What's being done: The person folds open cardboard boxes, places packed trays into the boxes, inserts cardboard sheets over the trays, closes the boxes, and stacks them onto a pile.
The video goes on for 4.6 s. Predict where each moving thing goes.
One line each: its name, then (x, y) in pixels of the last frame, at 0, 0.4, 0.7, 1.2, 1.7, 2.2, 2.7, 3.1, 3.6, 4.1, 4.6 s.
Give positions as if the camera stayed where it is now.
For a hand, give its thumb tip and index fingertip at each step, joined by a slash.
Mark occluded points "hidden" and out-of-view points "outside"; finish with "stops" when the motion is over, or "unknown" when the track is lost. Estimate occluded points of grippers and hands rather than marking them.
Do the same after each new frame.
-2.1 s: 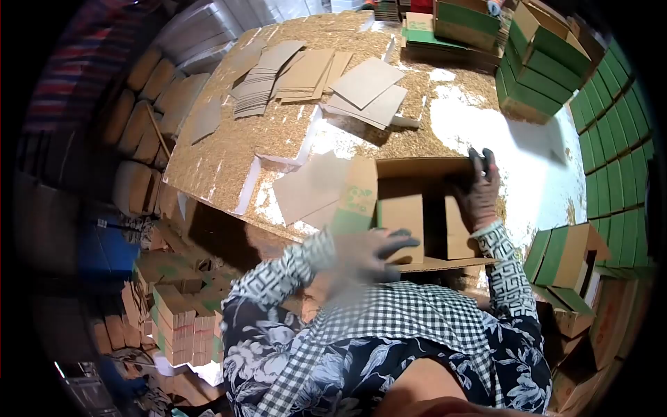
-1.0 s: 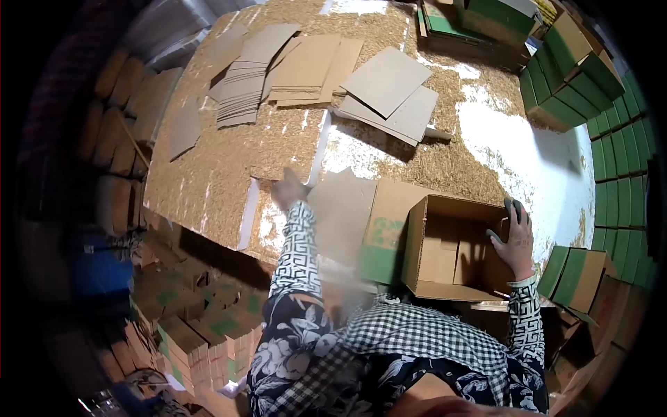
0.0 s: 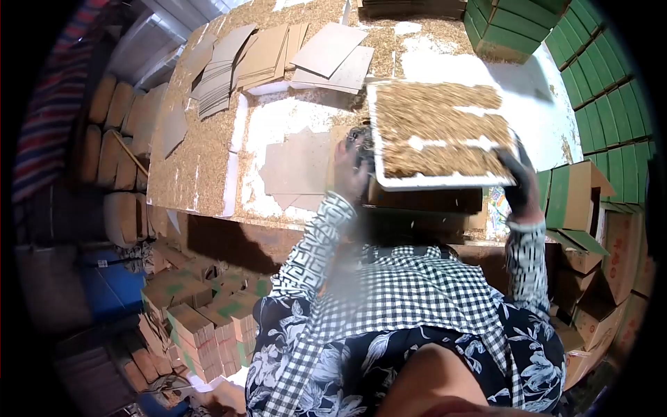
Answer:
green and brown cardboard box: (427, 201) (407, 184) (407, 168) (402, 168) (399, 165) (407, 162) (409, 171) (427, 160) (617, 219) (593, 197) (578, 138)
green and brown cardboard box: (476, 187) (476, 187) (476, 187) (476, 187) (476, 187) (476, 187) (476, 187) (476, 187) (476, 187) (476, 187) (448, 168)
white foam tray packed with husks: (442, 133) (416, 157) (406, 165) (406, 165) (406, 165) hidden hidden hidden hidden hidden hidden
brown cardboard sheet: (300, 167) (300, 167) (307, 168) (294, 159) (410, 135) (408, 153) (589, 146) stops
small colorful printed card: hidden hidden hidden (501, 197) (439, 179) hidden hidden hidden hidden hidden hidden
stack of green and brown boxes: (571, 200) (571, 200) (571, 200) (571, 200) (571, 200) (571, 200) (571, 200) (571, 200) (572, 195) (544, 190) (527, 151)
left hand: (363, 155)/(360, 136) (331, 149)/(336, 136) (293, 173)/(286, 140) (262, 165)/(251, 141) (362, 150)/(365, 140) (395, 181)/(405, 170) (372, 173)/(352, 152) (381, 155)/(387, 152) (558, 230)/(568, 217) (537, 225)/(538, 194) (486, 165)/(474, 139)
right hand: (503, 158)/(505, 134) (461, 170)/(469, 147) (462, 170)/(469, 152) (505, 195)/(510, 187) (460, 142)/(461, 129) (456, 137)/(451, 126) (446, 170)/(442, 160) (481, 162)/(487, 146) (615, 252)/(614, 246) (586, 223)/(584, 219) (579, 198)/(576, 191)

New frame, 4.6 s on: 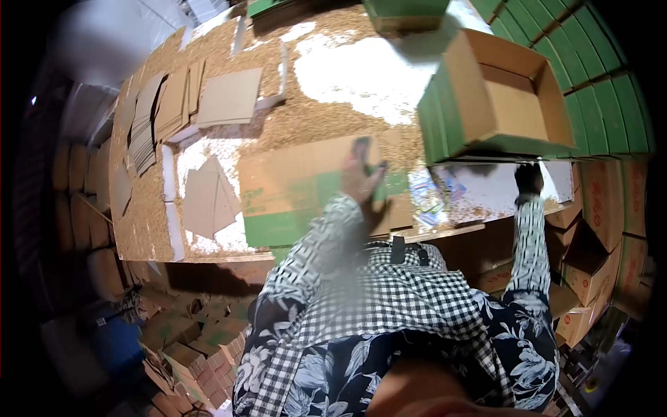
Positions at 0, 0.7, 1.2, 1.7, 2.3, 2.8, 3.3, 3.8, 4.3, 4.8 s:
green and brown cardboard box: (318, 190) (262, 190) (253, 210) (289, 192) (291, 187) (314, 187) (301, 187) (310, 211) (293, 187) (293, 187)
white foam tray packed with husks: (153, 231) (153, 231) (153, 231) (153, 231) (153, 231) (156, 242) (158, 226) (283, 154) (265, 188) (291, 181)
brown cardboard sheet: (206, 198) (206, 198) (206, 198) (206, 198) (206, 198) (206, 198) (206, 198) (206, 198) (201, 200) (193, 187)
left hand: (383, 165)/(362, 140) (188, 178)/(201, 169) (167, 200)/(178, 190) (256, 216)/(236, 195) (223, 197)/(218, 184) (158, 258)/(170, 266) (156, 261)/(157, 253) (220, 192)/(211, 176) (206, 211)/(186, 208) (190, 218)/(185, 210)
right hand: (533, 164)/(527, 156) (381, 101)/(389, 104) (331, 157)/(339, 138) (318, 169)/(307, 138) (331, 139)/(323, 136) (309, 162)/(299, 126) (284, 174)/(268, 147) (336, 177)/(335, 154) (284, 184)/(297, 154) (424, 175)/(433, 170)

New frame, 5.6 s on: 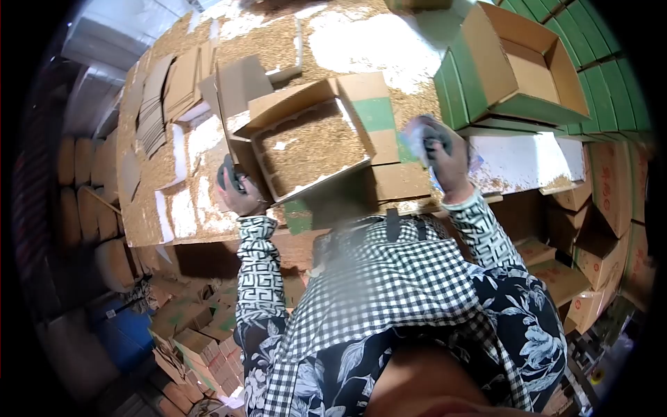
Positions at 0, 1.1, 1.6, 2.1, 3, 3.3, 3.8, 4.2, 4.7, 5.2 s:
green and brown cardboard box: (307, 151) (302, 155) hidden (543, 56) stops
green and brown cardboard box: (370, 120) (370, 120) (370, 120) (323, 122) (266, 161) (292, 154) (324, 194) (297, 204) (319, 160) (334, 172)
brown cardboard sheet: (224, 120) (567, 58) stops
left hand: (242, 175)/(225, 165) (282, 167)/(265, 162) (487, 130)/(493, 85) (398, 123)/(381, 95) (181, 143)/(192, 135) (182, 152)/(198, 145) (314, 260)/(309, 224) (245, 224)/(245, 206) (247, 153)/(239, 142) (161, 176)/(170, 177)
right hand: (426, 140)/(418, 124) (331, 125)/(352, 97) (633, 105)/(624, 86) (613, 120)/(606, 106) (329, 101)/(337, 103) (375, 79)/(380, 71) (307, 156)/(294, 113) (342, 256)/(306, 234) (340, 100)/(346, 91) (346, 142)/(347, 106)

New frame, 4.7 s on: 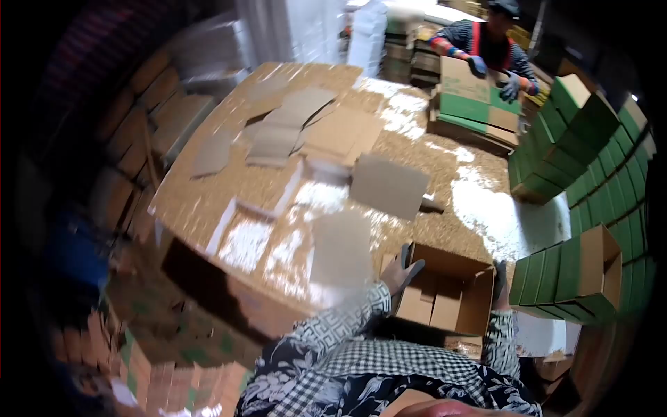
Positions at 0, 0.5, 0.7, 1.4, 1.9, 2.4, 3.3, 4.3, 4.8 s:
green and brown cardboard box: (443, 292) (435, 303) (434, 298) (427, 308) (418, 290) (410, 284) (414, 283) (418, 273) (634, 278)
white foam tray packed with husks: (266, 188) (266, 187) (283, 190) (482, 282) (424, 287) (424, 287) (424, 287) hidden hidden
brown cardboard sheet: (341, 250) (341, 250) (341, 250) (341, 250) (349, 248) (337, 232) (452, 234) (416, 273) hidden
small colorful printed card: hidden hidden hidden hidden hidden (513, 314) (463, 287) hidden hidden
left hand: (425, 265)/(403, 244) (260, 194)/(262, 202) (286, 210)/(284, 208) (414, 278)/(407, 260) (352, 258)/(338, 249) (329, 244)/(320, 235) (415, 287)/(424, 276) (411, 274)/(407, 270) (566, 304)/(581, 282)
right hand: (499, 265)/(495, 257) (470, 289)/(488, 266) (464, 284)/(468, 265) (516, 310)/(522, 291) (468, 295)/(487, 276) (508, 320)/(515, 320) (482, 298)/(485, 285) (477, 284)/(493, 258) (635, 299)/(634, 293)

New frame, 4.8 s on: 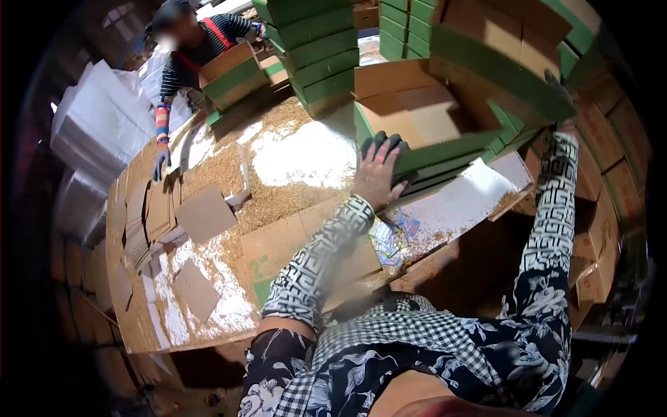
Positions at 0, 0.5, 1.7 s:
green and brown cardboard box: (500, 63) (397, 87) (397, 87)
green and brown cardboard box: (307, 250) (285, 258) (220, 278)
left hand: (403, 181)/(397, 144) (311, 221)/(291, 201) (171, 282)/(182, 273)
right hand: (538, 83)/(534, 77) (500, 121)/(509, 101) (293, 202)/(299, 197)

